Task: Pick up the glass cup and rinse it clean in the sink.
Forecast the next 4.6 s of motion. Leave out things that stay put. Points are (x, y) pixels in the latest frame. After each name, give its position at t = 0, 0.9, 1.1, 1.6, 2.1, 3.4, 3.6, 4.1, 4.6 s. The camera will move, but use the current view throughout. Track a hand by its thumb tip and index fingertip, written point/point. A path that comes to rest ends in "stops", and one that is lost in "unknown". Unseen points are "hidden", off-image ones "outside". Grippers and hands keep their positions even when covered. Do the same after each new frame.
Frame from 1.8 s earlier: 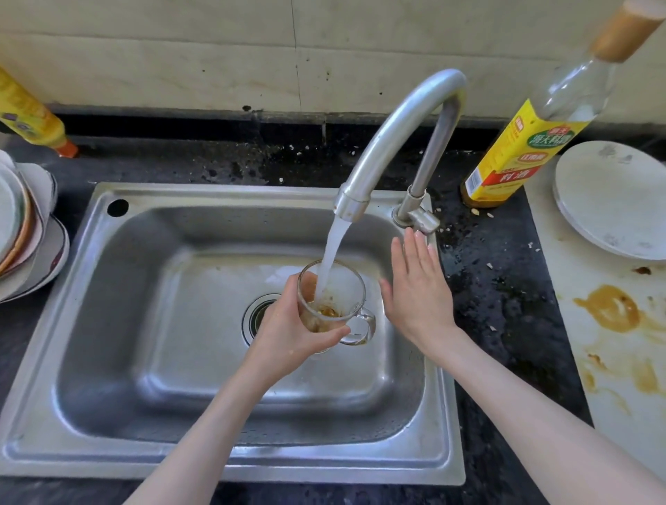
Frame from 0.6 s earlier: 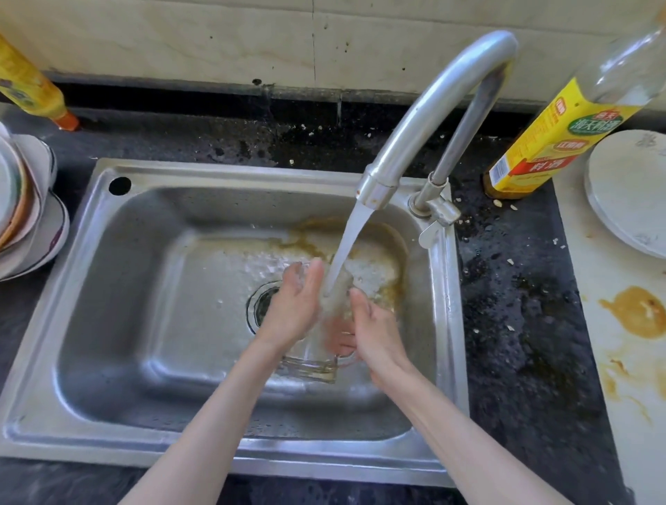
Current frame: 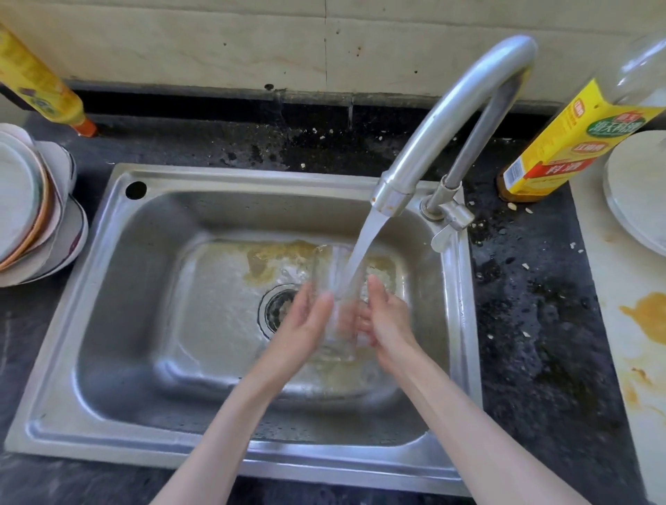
clear glass mug: (335, 302) (285, 316) (289, 321) (305, 323) (347, 309) (380, 293) (380, 288) (344, 311) (343, 308)
left hand: (333, 287)/(329, 268) (284, 268)/(283, 262) (280, 275)/(292, 285) (309, 275)/(297, 271) (372, 331)/(335, 261) (370, 317)/(361, 264) (337, 302)/(343, 286) (337, 281)/(344, 274) (306, 303)/(319, 296)
right hand: (370, 276)/(356, 282) (335, 258)/(325, 295) (333, 279)/(327, 306) (353, 275)/(333, 303) (368, 277)/(365, 262) (395, 267)/(343, 281) (401, 259)/(344, 280) (361, 257)/(343, 274) (371, 278)/(347, 293)

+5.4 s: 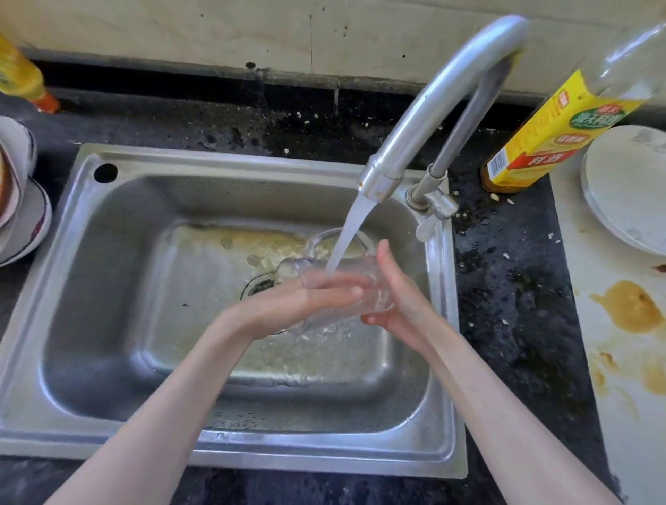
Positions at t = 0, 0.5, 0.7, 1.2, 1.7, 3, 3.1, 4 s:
clear glass mug: (335, 287) (337, 286) (345, 264) (332, 281) (335, 278) (341, 271) (334, 284) (332, 313)
left hand: (377, 299)/(387, 283) (357, 314)/(391, 296) (329, 252)/(371, 250) (367, 292)/(386, 284) (371, 288)/(378, 286) (353, 249)/(387, 254) (376, 303)/(399, 276) (374, 339)/(388, 319)
right hand: (377, 241)/(345, 260) (366, 247)/(342, 255) (370, 252)/(356, 240) (366, 244)/(349, 263) (371, 236)/(342, 241) (366, 226)/(346, 238) (358, 227)/(347, 241) (354, 253)/(337, 274)

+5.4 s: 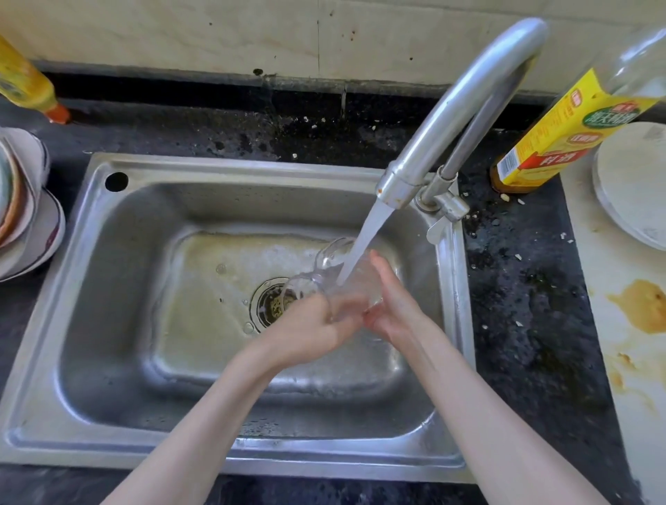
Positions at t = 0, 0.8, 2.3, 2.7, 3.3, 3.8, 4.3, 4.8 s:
clear glass mug: (335, 288) (335, 287) (334, 296) (353, 295) (362, 280) (379, 238) (381, 272) (387, 287)
metal faucet handle: (444, 221) (444, 221) (444, 221) (444, 221) (452, 220) (465, 198) (459, 205) (459, 205)
left hand: (368, 321)/(379, 313) (334, 280)/(350, 291) (373, 314)/(329, 274) (380, 324)/(347, 278) (399, 316)/(348, 257) (426, 282)/(368, 219) (433, 310)/(377, 247) (421, 345)/(340, 269)
right hand: (367, 250)/(345, 265) (367, 251)/(333, 276) (330, 340)/(340, 277) (412, 263)/(408, 253) (430, 241)/(423, 231) (489, 185)/(465, 189) (421, 258)/(360, 311) (418, 260)/(398, 267)

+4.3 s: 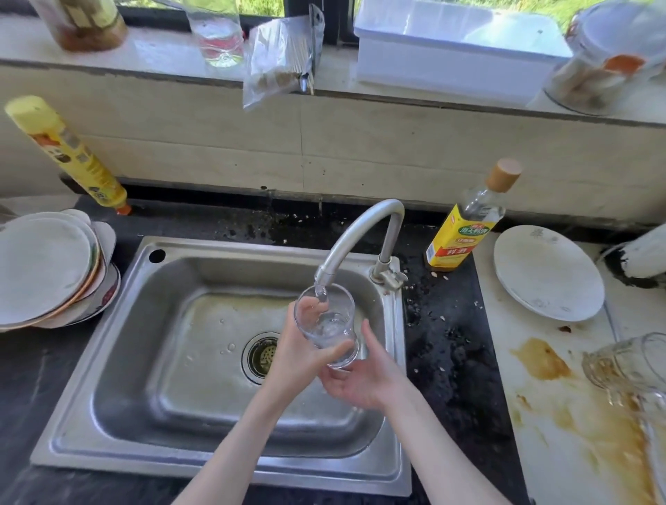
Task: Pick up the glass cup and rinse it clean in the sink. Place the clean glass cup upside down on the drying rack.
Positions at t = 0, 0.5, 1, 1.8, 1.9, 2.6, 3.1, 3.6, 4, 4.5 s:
clear glass mug: (329, 323) (322, 342) (335, 360) (267, 503) outside hidden hidden hidden hidden hidden
left hand: (355, 346)/(325, 306) (337, 362)/(302, 320) (337, 398)/(307, 345) (280, 398)/(287, 333) (265, 426)/(281, 350) unknown
right hand: (358, 315)/(317, 351) (354, 316)/(345, 321) (355, 339)/(355, 328) (309, 393)/(358, 349) (288, 425)/(347, 384) unknown

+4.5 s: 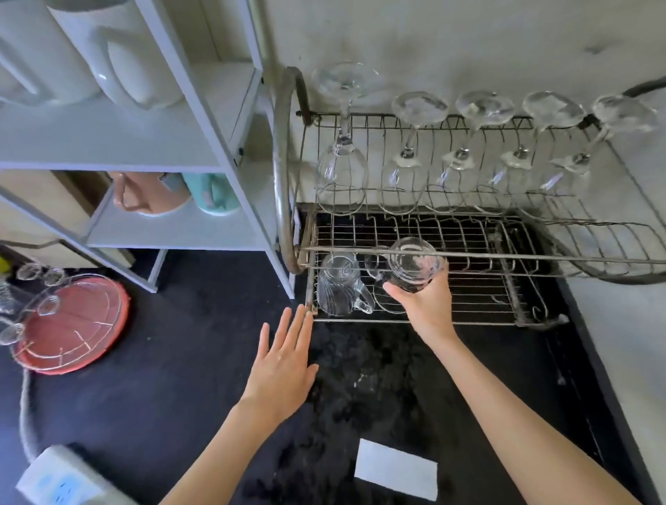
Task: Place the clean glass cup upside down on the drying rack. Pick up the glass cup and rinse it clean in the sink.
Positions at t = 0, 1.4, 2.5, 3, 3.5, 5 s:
clear glass mug: (408, 271) outside hidden hidden hidden hidden
left hand: (310, 388)/(302, 328) outside outside outside outside outside
right hand: (385, 285)/(416, 260) outside outside outside outside outside

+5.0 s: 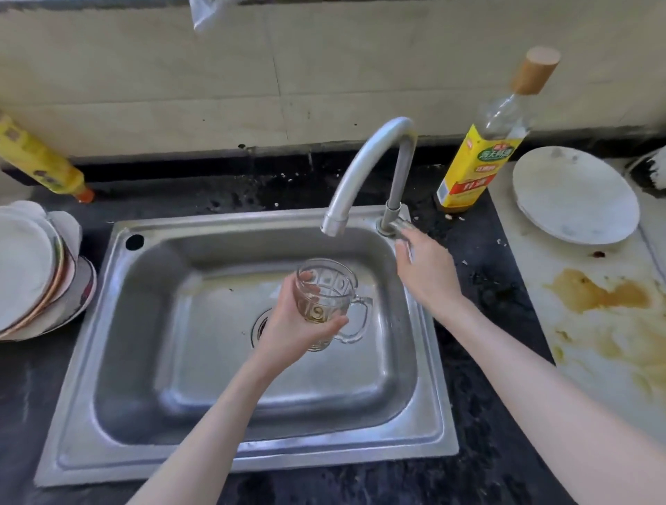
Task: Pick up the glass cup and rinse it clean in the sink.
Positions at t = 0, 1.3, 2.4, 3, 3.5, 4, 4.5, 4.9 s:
patterned glass mug: (325, 300) (318, 322) (297, 309) (283, 328) (292, 318) (292, 306) (343, 296) (334, 316)
left hand: (350, 320)/(320, 279) (311, 261)/(320, 278) (304, 286)/(290, 274) (285, 291)/(283, 295) (311, 289)/(278, 259) (296, 271)/(261, 269) (345, 295)/(315, 262) (310, 282)/(295, 270)
right hand: (402, 239)/(400, 226) (343, 293)/(333, 305) (322, 273)/(327, 297) (318, 295)/(304, 306) (319, 290)/(327, 299) (330, 296)/(325, 271) (367, 269)/(320, 287) (338, 284)/(309, 296)

